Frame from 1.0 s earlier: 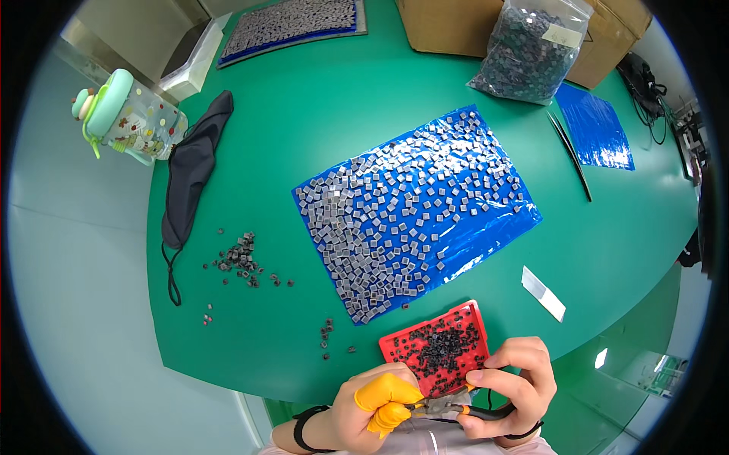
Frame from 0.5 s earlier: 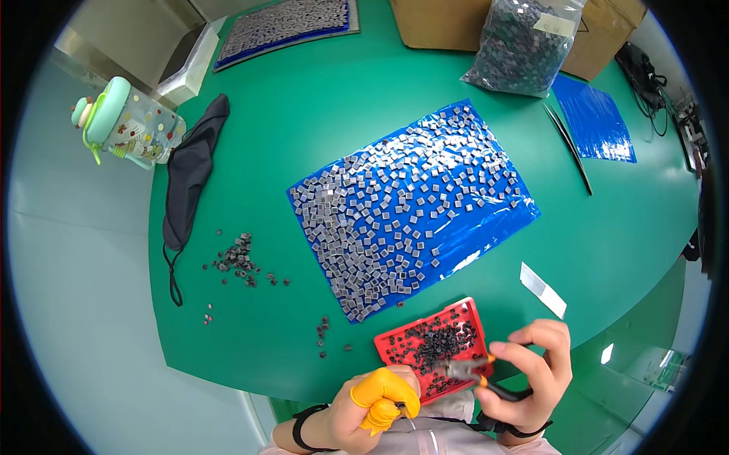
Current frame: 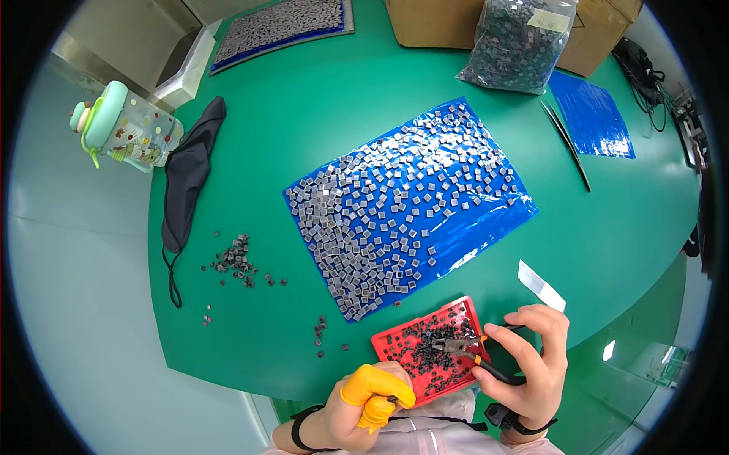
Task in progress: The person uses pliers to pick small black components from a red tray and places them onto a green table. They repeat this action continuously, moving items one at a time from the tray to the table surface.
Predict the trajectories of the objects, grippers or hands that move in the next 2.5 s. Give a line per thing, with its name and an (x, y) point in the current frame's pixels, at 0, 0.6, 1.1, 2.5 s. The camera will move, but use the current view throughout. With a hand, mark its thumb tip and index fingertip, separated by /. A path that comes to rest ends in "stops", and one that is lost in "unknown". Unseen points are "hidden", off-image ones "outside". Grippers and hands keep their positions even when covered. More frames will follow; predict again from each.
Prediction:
pliers with black and orange handles: (478, 349) (495, 346) (572, 269) (499, 251)
small black component: (392, 398) (305, 388) (258, 379) hidden
left hand: (383, 412)/(400, 397) (289, 401)/(324, 379) (267, 392)/(274, 367) (300, 406)/(300, 400)
right hand: (474, 375)/(495, 332) (502, 371)/(520, 325) (570, 289)/(588, 254) (433, 336)/(409, 301)

